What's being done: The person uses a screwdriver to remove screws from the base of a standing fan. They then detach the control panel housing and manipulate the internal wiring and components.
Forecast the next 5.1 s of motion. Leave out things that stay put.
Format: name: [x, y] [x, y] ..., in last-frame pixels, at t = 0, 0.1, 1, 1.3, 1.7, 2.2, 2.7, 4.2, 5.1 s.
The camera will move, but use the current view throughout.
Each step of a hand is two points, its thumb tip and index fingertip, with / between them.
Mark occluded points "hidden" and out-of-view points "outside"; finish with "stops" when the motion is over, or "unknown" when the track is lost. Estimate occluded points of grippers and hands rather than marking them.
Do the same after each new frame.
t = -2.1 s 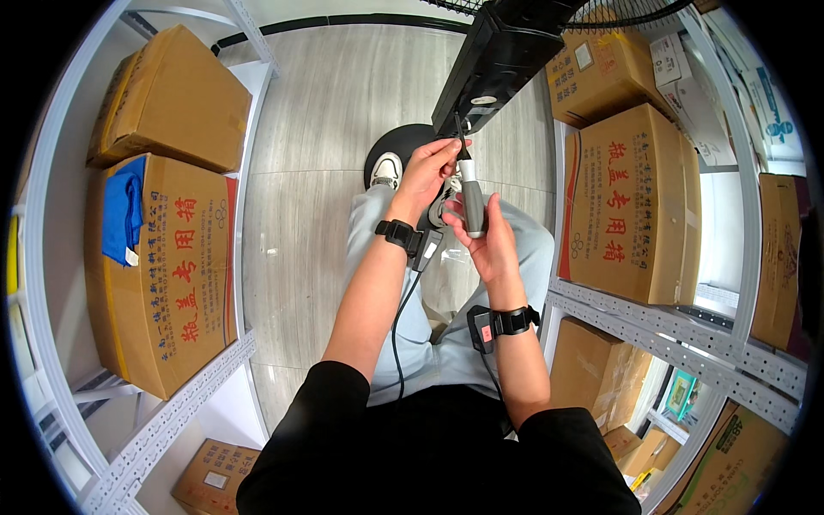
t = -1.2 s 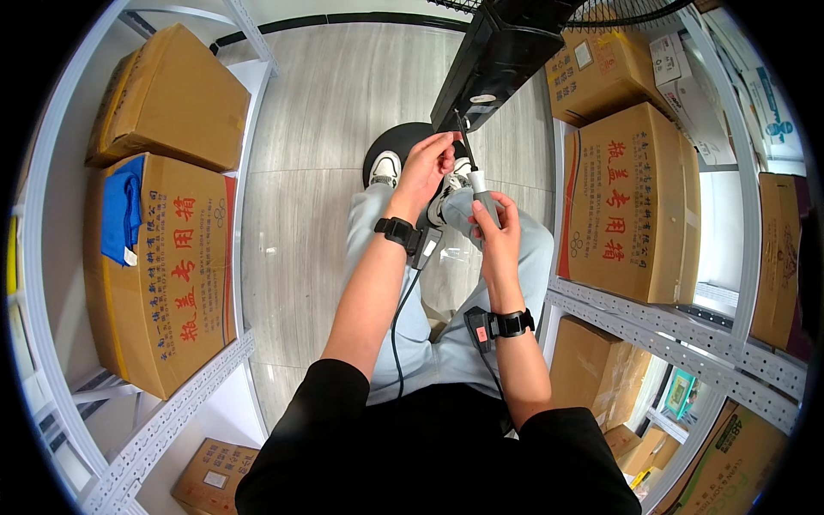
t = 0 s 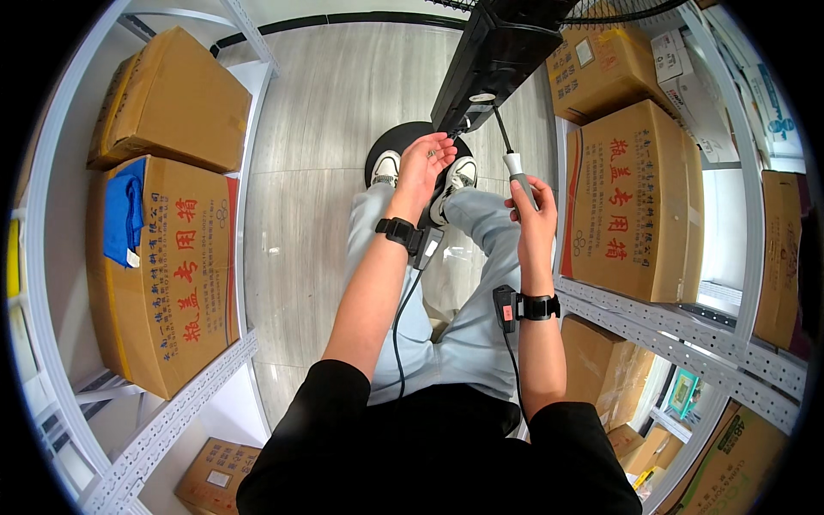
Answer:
left hand: [435, 140]/[443, 134] [436, 140]/[443, 135] [442, 142]/[450, 140] [464, 144]/[472, 149] [494, 159]/[501, 166] [501, 165]/[503, 173] stops
right hand: [515, 184]/[523, 178] [514, 181]/[522, 175] [507, 177]/[518, 169] [529, 176]/[499, 177] [516, 177]/[512, 177] [532, 190]/[517, 188] [532, 191]/[512, 191] [539, 193]/[519, 191] [529, 195]/[513, 192]

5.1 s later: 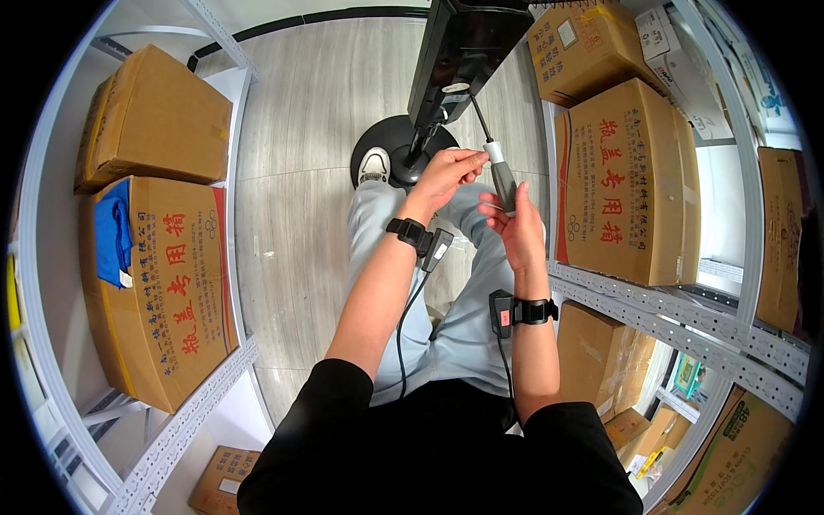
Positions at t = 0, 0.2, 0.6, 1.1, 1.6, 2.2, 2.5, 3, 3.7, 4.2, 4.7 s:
screwdriver with grey and white handle: [494, 153] [496, 152] [498, 153] [496, 154] [493, 154] [504, 180] [503, 164] [494, 159] [493, 157] [491, 153] [493, 162]
left hand: [484, 155]/[487, 163] [484, 154]/[488, 163] [484, 154]/[487, 165] [483, 154]/[488, 164] [482, 155]/[487, 163] [458, 139]/[468, 137] [460, 139]/[471, 139] [476, 147]/[484, 154] [485, 158]/[490, 163] [481, 155]/[488, 161] [459, 134]/[471, 145]
right hand: [516, 185]/[500, 183] [519, 182]/[506, 180] [513, 183]/[509, 176] [515, 180]/[510, 173] [501, 178]/[498, 171] [503, 205]/[515, 193] [504, 189]/[515, 179] [504, 181]/[501, 172] [509, 183]/[501, 175] [521, 177]/[499, 171] [493, 188]/[505, 175]

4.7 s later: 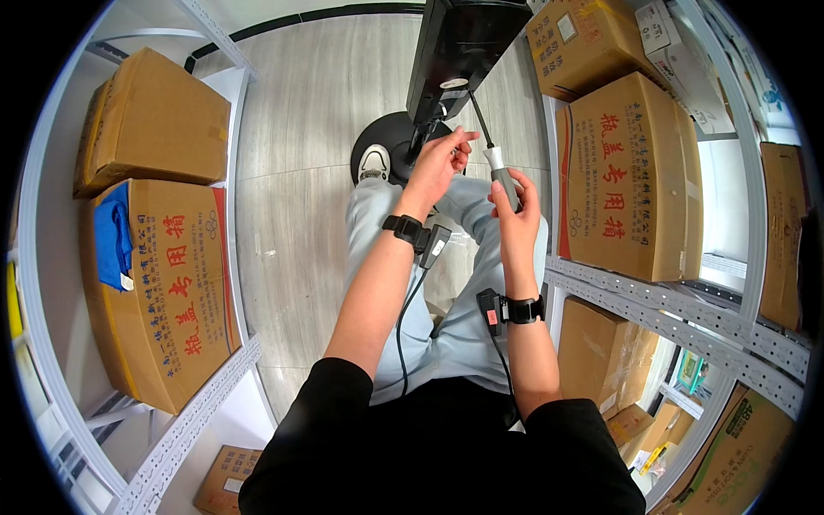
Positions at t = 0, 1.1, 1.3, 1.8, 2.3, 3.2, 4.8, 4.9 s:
screwdriver with grey and white handle: [494, 158] [450, 176] [446, 170] [432, 168] stops
left hand: [459, 130]/[472, 141] [398, 139]/[400, 133] [398, 136]/[402, 130] [428, 134]/[431, 136] [430, 136]/[435, 145] [432, 137]/[432, 148] [438, 144]/[431, 154] [437, 143]/[431, 153]
right hand: [495, 184]/[507, 171] [456, 197]/[463, 187] [452, 190]/[458, 181] [434, 190]/[441, 186] [433, 190]/[450, 179] [454, 185]/[429, 195] [457, 184]/[440, 184] [457, 184]/[439, 184]

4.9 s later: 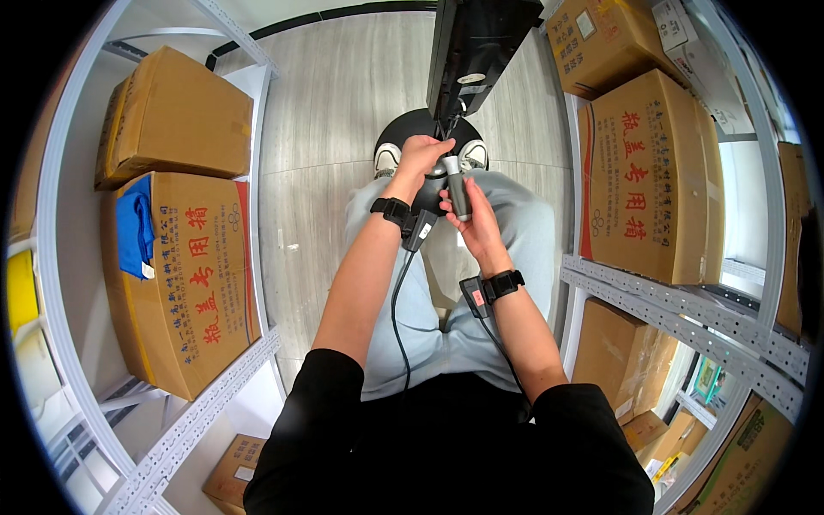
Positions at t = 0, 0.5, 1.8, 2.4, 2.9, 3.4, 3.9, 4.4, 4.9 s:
left hand: [453, 139]/[447, 149] [452, 137]/[448, 146] [446, 140]/[449, 145] [450, 137]/[446, 145] [450, 133]/[451, 146] [449, 136]/[450, 148] [435, 136]/[444, 136] [427, 130]/[434, 128] [432, 128]/[434, 127]
right hand: [473, 180]/[456, 179] [475, 178]/[454, 180] [463, 181]/[454, 174] [465, 180]/[451, 182] [468, 181]/[453, 177] [465, 180]/[449, 181] [459, 182]/[450, 177] [464, 195]/[458, 187] [457, 182]/[452, 176]

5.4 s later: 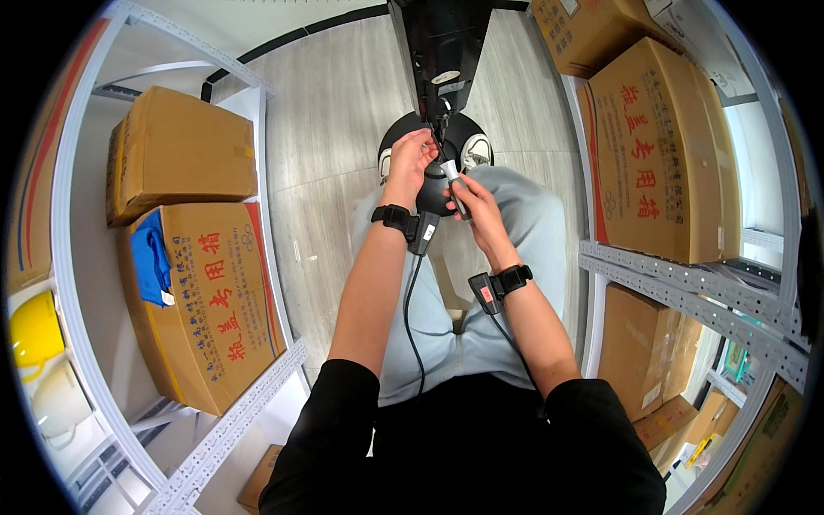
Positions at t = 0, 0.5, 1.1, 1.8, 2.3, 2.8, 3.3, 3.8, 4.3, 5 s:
screwdriver with grey and white handle: [449, 169] [448, 167] [450, 166] [454, 175] [464, 189] [484, 162] [484, 158] [483, 151] stops
small silver screws: [424, 149] hidden hidden [423, 145] [424, 145] [423, 145] [427, 147] [430, 149] [441, 152] hidden
left hand: [426, 130]/[429, 129] [435, 129]/[434, 132] [435, 131]/[432, 132] [424, 131]/[429, 127] [421, 125]/[427, 125] [421, 134]/[426, 127] [427, 135]/[428, 127] [429, 138]/[432, 128] [444, 139]/[449, 136] [470, 138]/[478, 138]
right hand: [456, 183]/[451, 176] [450, 184]/[452, 172] [464, 179]/[451, 180] [460, 188]/[457, 178] [470, 202]/[470, 190] [491, 175]/[487, 168] [491, 170]/[488, 164] [484, 166]/[489, 154] [481, 167]/[487, 155] [490, 164]/[483, 156]

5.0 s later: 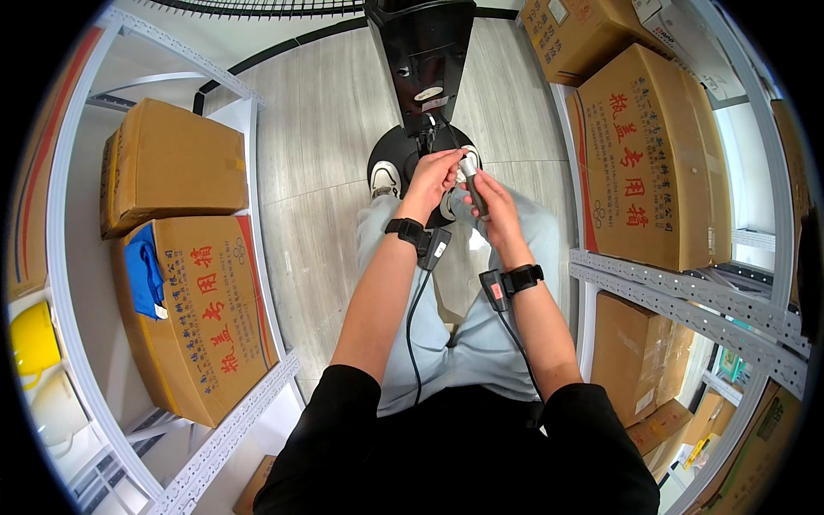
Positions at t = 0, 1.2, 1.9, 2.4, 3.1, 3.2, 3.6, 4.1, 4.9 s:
right hand: [478, 177]/[472, 170] [489, 179]/[463, 193] [488, 176]/[467, 188] [487, 179]/[465, 194] [490, 178]/[472, 188] [494, 178]/[476, 186] [489, 178]/[469, 187] stops

